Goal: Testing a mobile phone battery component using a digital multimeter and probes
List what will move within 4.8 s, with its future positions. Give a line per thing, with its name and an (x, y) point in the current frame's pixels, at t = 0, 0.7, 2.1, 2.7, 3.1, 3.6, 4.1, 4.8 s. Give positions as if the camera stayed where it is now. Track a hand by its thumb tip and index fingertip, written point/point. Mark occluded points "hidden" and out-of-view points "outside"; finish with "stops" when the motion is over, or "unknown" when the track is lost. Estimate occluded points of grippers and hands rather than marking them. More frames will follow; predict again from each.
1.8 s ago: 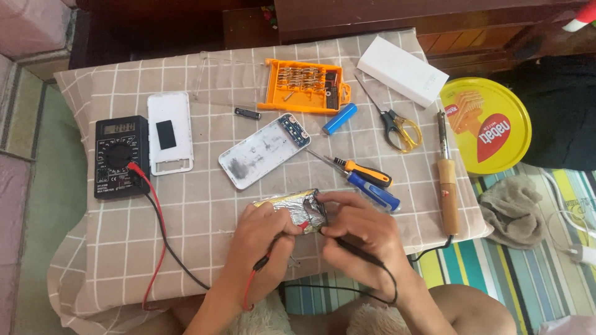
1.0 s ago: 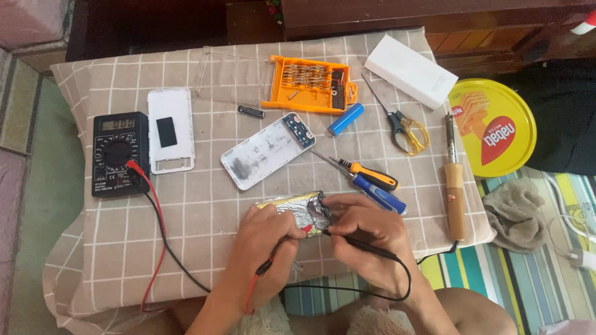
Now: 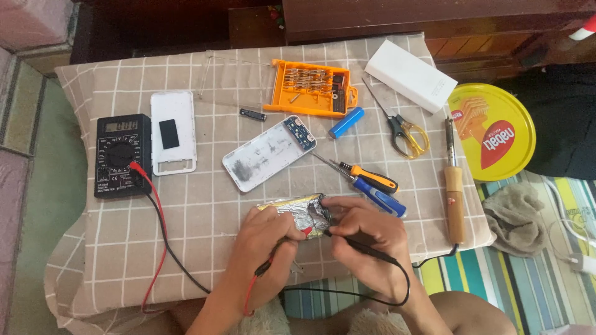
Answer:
black multimeter probe: (362, 248) (362, 248) (323, 277) (338, 280) (336, 280) (364, 245) (358, 243) (359, 244)
right hand: (335, 249)/(334, 243) (334, 247)/(334, 239) (308, 253)/(314, 259) (322, 263)/(328, 266) (317, 264)/(325, 265) (334, 241)/(338, 236) (331, 245)/(331, 236) (332, 242)/(330, 236)

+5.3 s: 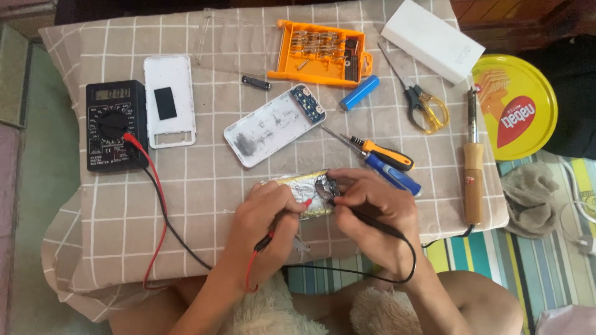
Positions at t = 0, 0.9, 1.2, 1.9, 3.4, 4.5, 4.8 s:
black multimeter probe: (369, 220) (361, 204) (364, 205) (367, 209) (361, 212) (374, 211) (371, 208)
right hand: (340, 219)/(336, 211) (335, 199)/(334, 196) (333, 200)/(335, 196) (334, 201)/(337, 201) (333, 206)/(333, 199) (343, 201)/(344, 196) (341, 201)/(341, 196)

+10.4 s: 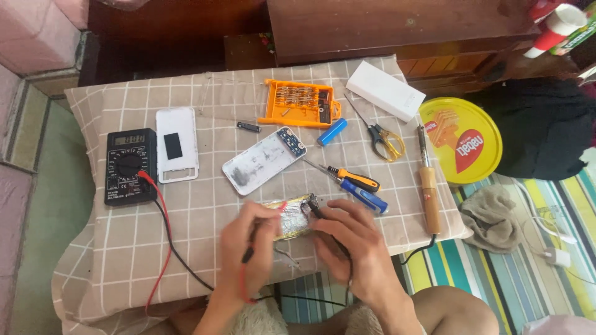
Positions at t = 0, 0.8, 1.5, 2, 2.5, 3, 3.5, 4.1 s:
silver foil-wrapped battery: (290, 218) (261, 212) (278, 209) (281, 234) stops
red multimeter probe: (263, 230) (230, 219) (225, 213) (241, 226) (255, 241) (258, 247) stops
black multimeter probe: (331, 234) (304, 199) (323, 182) (317, 211) (346, 210) (345, 225) (335, 213) (333, 203)
left hand: (271, 226)/(278, 220) (231, 213)/(239, 208) (224, 211)/(232, 203) (246, 221)/(253, 217) (273, 241)/(281, 232) (277, 244)/(280, 240) stops
right hand: (320, 248)/(313, 226) (303, 223)/(305, 213) (315, 192)/(315, 189) (310, 217)/(305, 205) (347, 212)/(335, 190) (345, 224)/(333, 227) (329, 205)/(319, 214) (317, 199)/(311, 203)

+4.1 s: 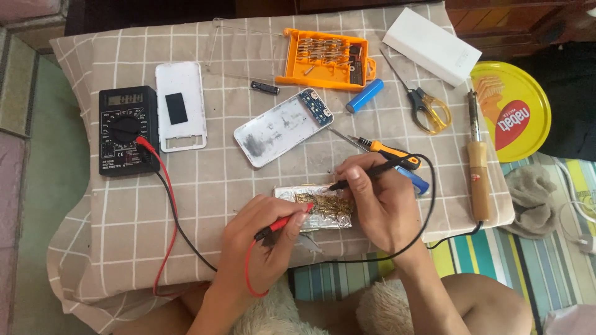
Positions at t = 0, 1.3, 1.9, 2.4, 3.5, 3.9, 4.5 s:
red multimeter probe: (283, 221) (273, 220) (273, 218) (272, 216) (262, 215) stops
black multimeter probe: (367, 174) (350, 174) (349, 176) (343, 174) (338, 170) (338, 172) (337, 176)
left hand: (302, 217)/(305, 213) (291, 214)/(294, 210) (291, 212)/(294, 210) (289, 211)/(293, 211) (279, 209)/(284, 211) stops
right hand: (349, 169)/(340, 174) (329, 172)/(328, 175) (325, 175)/(325, 175) (326, 168)/(321, 178) (317, 171)/(316, 178) (317, 172)/(316, 180) (313, 177)/(314, 183)

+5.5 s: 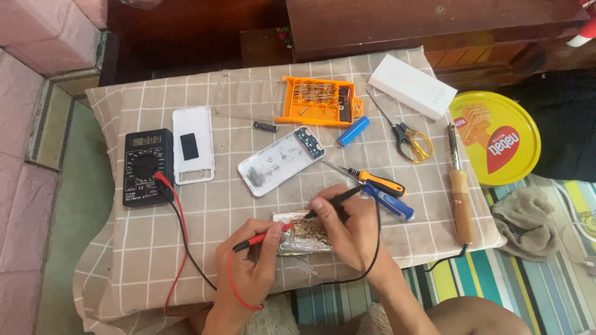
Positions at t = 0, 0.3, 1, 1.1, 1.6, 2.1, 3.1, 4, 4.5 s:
right hand: (313, 201)/(313, 206) (311, 204)/(312, 207) (310, 205)/(312, 209) (311, 204)/(312, 209) (308, 206)/(311, 207) (309, 205)/(310, 210) (305, 211)/(308, 212) (303, 217)/(308, 215) (305, 217)/(306, 217)

